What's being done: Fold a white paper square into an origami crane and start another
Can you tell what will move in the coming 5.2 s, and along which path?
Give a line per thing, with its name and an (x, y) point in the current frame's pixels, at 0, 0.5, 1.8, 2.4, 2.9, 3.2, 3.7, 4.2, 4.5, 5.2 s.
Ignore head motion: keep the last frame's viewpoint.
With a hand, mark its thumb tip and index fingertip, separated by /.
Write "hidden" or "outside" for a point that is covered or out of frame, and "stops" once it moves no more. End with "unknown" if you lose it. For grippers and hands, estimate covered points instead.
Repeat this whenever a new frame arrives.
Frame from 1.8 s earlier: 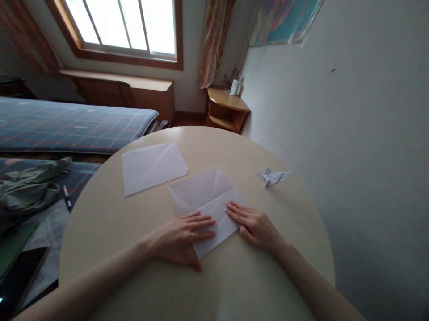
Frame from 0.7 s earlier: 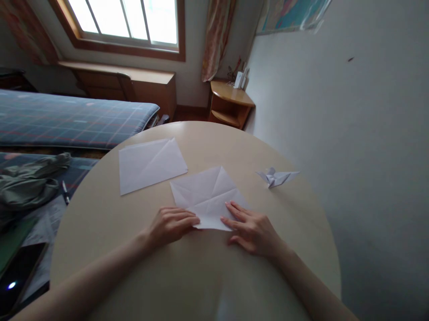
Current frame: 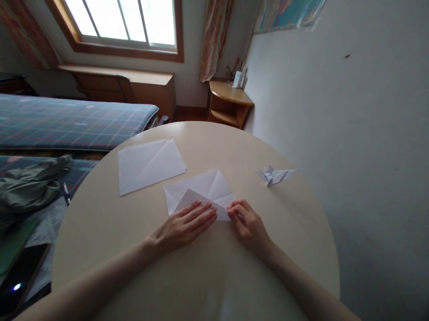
creased white paper square: (202, 197) (202, 197) (201, 209) (199, 214) stops
left hand: (200, 224)/(216, 217) (200, 220)/(213, 213) (203, 255)/(211, 221) (214, 278)/(216, 223) (212, 256)/(224, 234) (213, 271)/(223, 235) (214, 269)/(222, 233) (217, 266)/(225, 228) (224, 265)/(226, 228) (218, 246)/(224, 227)
right hand: (231, 212)/(229, 217) (232, 224)/(220, 216) (228, 235)/(220, 220) (235, 226)/(230, 214) (238, 229)/(231, 217) (237, 229)/(229, 216) (237, 229)/(228, 215) (237, 229)/(228, 216) (238, 227)/(228, 214) (252, 212)/(243, 203)

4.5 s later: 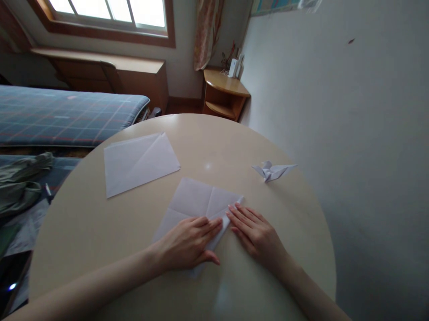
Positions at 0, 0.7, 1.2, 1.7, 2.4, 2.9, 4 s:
left hand: (222, 269)/(223, 228) (216, 249)/(221, 227) (216, 250)/(221, 226) (216, 249)/(221, 226) (215, 247)/(221, 227) stops
right hand: (236, 226)/(225, 213) (250, 210)/(240, 201) (244, 214)/(236, 204) (245, 215)/(236, 204) (245, 214)/(237, 203) (249, 210)/(242, 198) (246, 213)/(238, 202)

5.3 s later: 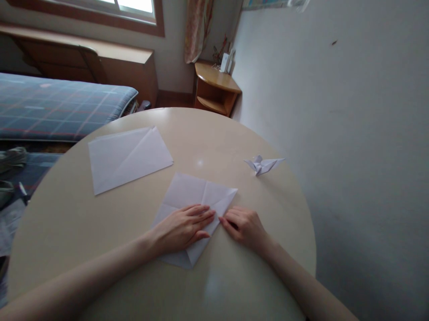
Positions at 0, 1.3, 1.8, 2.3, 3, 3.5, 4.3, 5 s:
creased white paper square: (193, 210) (191, 210) (192, 209) (192, 209) (191, 210) (195, 216) (198, 213) (208, 204)
right hand: (221, 218)/(227, 228) (238, 191)/(244, 202) (238, 193)/(245, 206) (222, 219)/(234, 231) (237, 194)/(249, 206) (249, 177)/(246, 187) (235, 224)/(215, 196) (225, 258)/(202, 222)

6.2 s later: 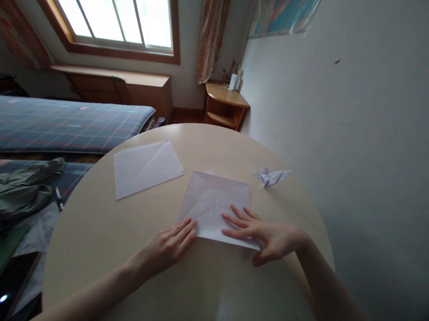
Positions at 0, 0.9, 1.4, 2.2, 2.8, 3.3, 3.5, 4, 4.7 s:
creased white paper square: (218, 206) (212, 207) (211, 204) (207, 204) (206, 210) (207, 210) (207, 208) (207, 206) (216, 203)
left hand: (186, 239)/(196, 234) (205, 256)/(214, 228) (204, 255)/(215, 228) (203, 256)/(205, 218) (199, 237)/(202, 215) (204, 204)/(205, 203) (206, 203)/(209, 194) (207, 249)/(209, 232) (196, 230)/(204, 220)
right hand: (252, 272)/(221, 232) (228, 204)/(232, 205) (231, 197)/(232, 194) (222, 222)/(214, 210) (220, 221)/(214, 212) (219, 218)/(213, 203) (218, 216)/(215, 201) (220, 217)/(215, 204) (220, 229)/(217, 218)

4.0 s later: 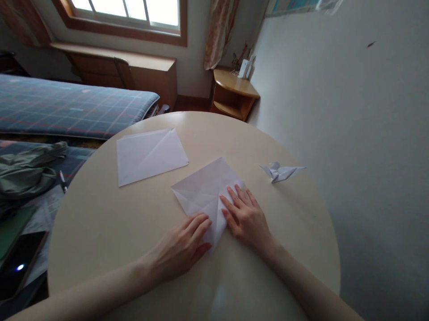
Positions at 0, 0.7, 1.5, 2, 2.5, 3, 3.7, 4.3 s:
creased white paper square: (211, 198) (221, 196) (223, 196) stops
left hand: (210, 241)/(213, 224) (199, 222)/(208, 212) (196, 234)/(207, 219) (198, 229)/(208, 216) (198, 229)/(208, 215) (198, 229)/(208, 214) (198, 228)/(207, 213) (204, 242)/(209, 221)
right hand: (225, 211)/(219, 197) (224, 223)/(221, 211) (229, 229)/(213, 219) (231, 225)/(215, 215) (235, 226)/(216, 213) stops

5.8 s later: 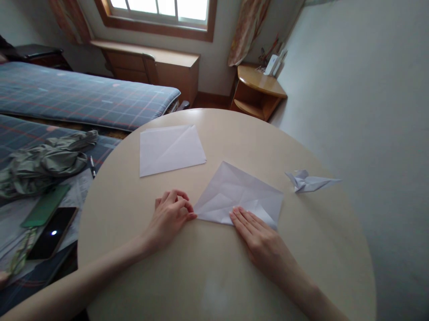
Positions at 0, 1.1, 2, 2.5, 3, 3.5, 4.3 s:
left hand: (194, 213)/(190, 213) (187, 208)/(186, 211) (220, 250)/(219, 222) (212, 254)/(211, 221) (202, 255)/(205, 224) (219, 264)/(216, 228) (225, 255)/(226, 225)

